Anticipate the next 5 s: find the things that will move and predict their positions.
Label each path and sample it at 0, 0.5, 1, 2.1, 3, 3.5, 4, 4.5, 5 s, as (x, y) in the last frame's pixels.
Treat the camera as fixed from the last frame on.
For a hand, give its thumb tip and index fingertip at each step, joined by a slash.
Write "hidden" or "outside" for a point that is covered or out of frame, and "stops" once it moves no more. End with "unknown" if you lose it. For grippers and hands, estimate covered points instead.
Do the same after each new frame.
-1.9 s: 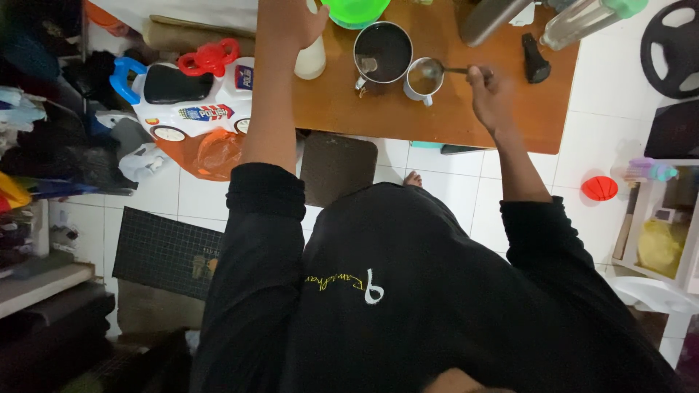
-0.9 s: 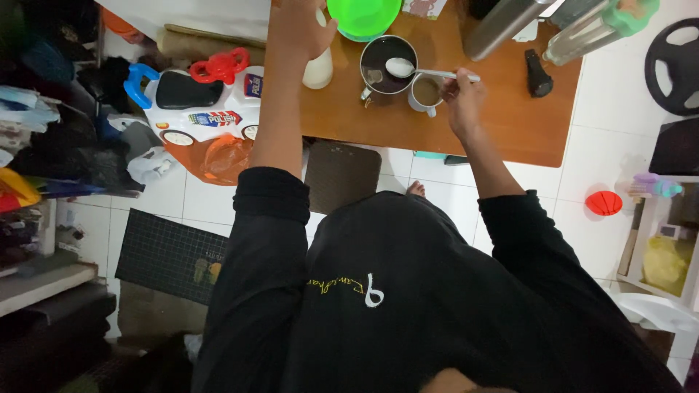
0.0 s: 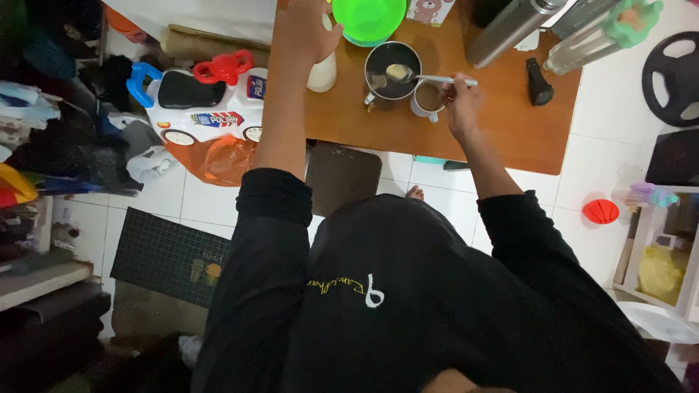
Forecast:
metal spoon: (431, 77) (434, 76) (440, 77) (444, 82) (468, 94) (461, 91) (470, 82) (429, 77) (429, 76)
right hand: (460, 73)/(454, 77) (465, 73)/(458, 74) (473, 74)/(464, 74) (479, 78)/(471, 78) (501, 92)/(493, 93) (482, 93)/(477, 92) (502, 83)/(494, 84) (459, 75)/(454, 74) (457, 74)/(452, 73)

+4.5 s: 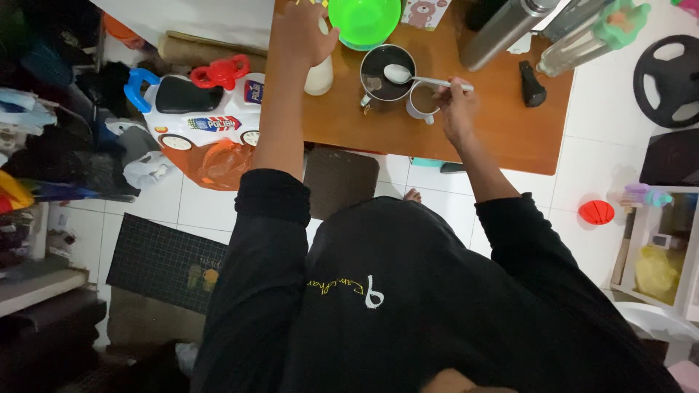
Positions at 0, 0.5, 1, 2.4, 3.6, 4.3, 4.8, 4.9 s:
metal spoon: (427, 80) (427, 79) (426, 82) (447, 89) (462, 95) (430, 83) (423, 84) (422, 85)
right hand: (456, 78)/(451, 77) (455, 77)/(450, 77) (455, 79)/(449, 78) (479, 88)/(473, 90) (481, 100)/(476, 99) (463, 84)/(456, 83) (451, 84)/(446, 82) (450, 85)/(445, 82)

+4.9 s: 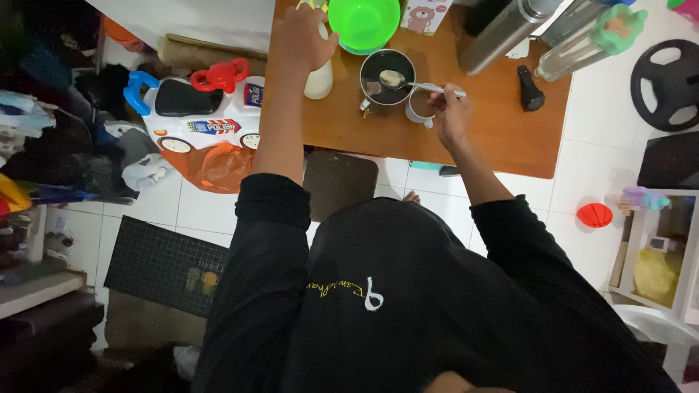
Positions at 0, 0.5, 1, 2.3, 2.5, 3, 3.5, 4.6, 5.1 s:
metal spoon: (422, 85) (421, 84) (431, 86) (452, 92) (461, 101) (453, 100) (456, 90) (422, 74) (436, 79)
right hand: (450, 85)/(445, 82) (454, 83)/(445, 82) (464, 84)/(455, 83) (487, 93)/(478, 92) (493, 102)/(485, 102) (469, 107)/(464, 104) (489, 91)/(480, 89) (451, 72)/(445, 71) (470, 78)/(461, 77)

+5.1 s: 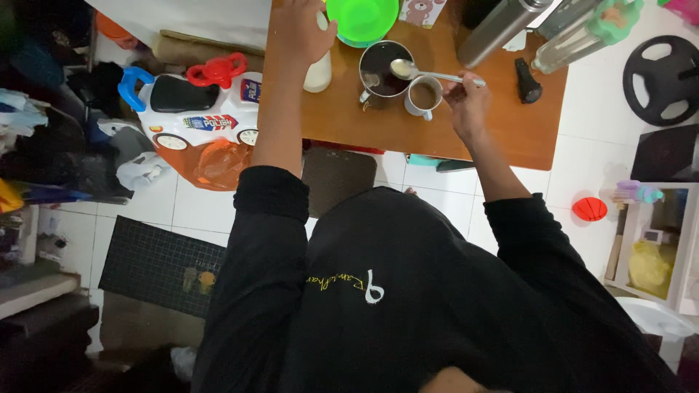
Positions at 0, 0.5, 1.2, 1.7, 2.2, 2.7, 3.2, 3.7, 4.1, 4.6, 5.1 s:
metal spoon: (437, 75) (437, 81) (435, 86) (438, 86) (456, 95) (446, 98) (446, 105) (446, 105) (446, 105) (460, 96) (466, 95)
left hand: (334, 21)/(322, 10) (335, 24)/(322, 13) (330, 28)/(318, 17) (329, 29)/(317, 16) (329, 28)/(320, 12) (330, 27)/(322, 12) (322, 30)/(313, 14) (311, 33)/(306, 18) (318, 31)/(312, 15) (343, 24)/(333, 10) (357, 22)/(346, 5)
right hand: (470, 75)/(462, 73) (470, 80)/(461, 80) (467, 86)/(459, 85) (468, 86)/(461, 85) (490, 95)/(480, 95) (470, 91)/(464, 93) (475, 117)/(478, 104) (509, 115)/(519, 99) (501, 115)/(503, 101) (461, 97)/(465, 90) (462, 96)/(463, 94)

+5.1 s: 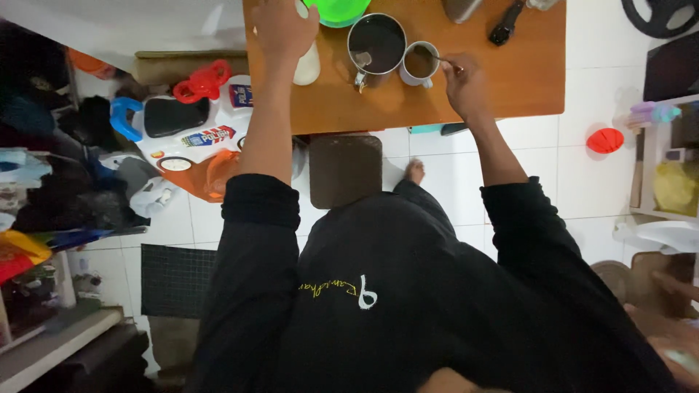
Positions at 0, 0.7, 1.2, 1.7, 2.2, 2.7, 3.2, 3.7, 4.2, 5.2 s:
metal spoon: (443, 61) (444, 32) (407, 43) (408, 44) (413, 40) (420, 45) (424, 49) (435, 52) (458, 52) (464, 42)
left hand: (314, 7)/outside (297, 8)/outside (301, 10)/outside stops
right hand: (442, 62)/(443, 59) (476, 25)/(469, 30) (429, 34)/(424, 36) (431, 35)/(429, 35) (442, 31)/(437, 34) (449, 35)/(445, 38) (452, 39)/(447, 42) (464, 43)/(462, 45) (484, 45)/(482, 46) (494, 38)/(489, 39)

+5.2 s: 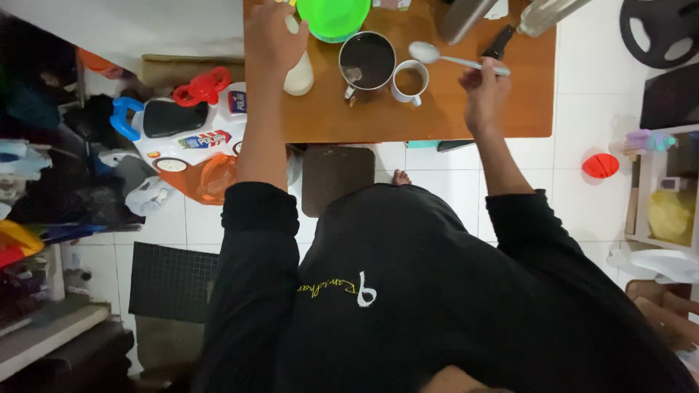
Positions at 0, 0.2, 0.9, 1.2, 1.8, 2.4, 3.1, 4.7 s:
metal spoon: (458, 61) (435, 59) (404, 62) (403, 62) (410, 62) (421, 64) (424, 66) (456, 69)
right hand: (487, 59)/(482, 59) (469, 58)/(463, 59) (430, 59)/(423, 58) (428, 58)/(423, 56) (440, 57)/(432, 58) (452, 56)/(445, 59) (456, 60)/(448, 60) (478, 68)/(473, 68)

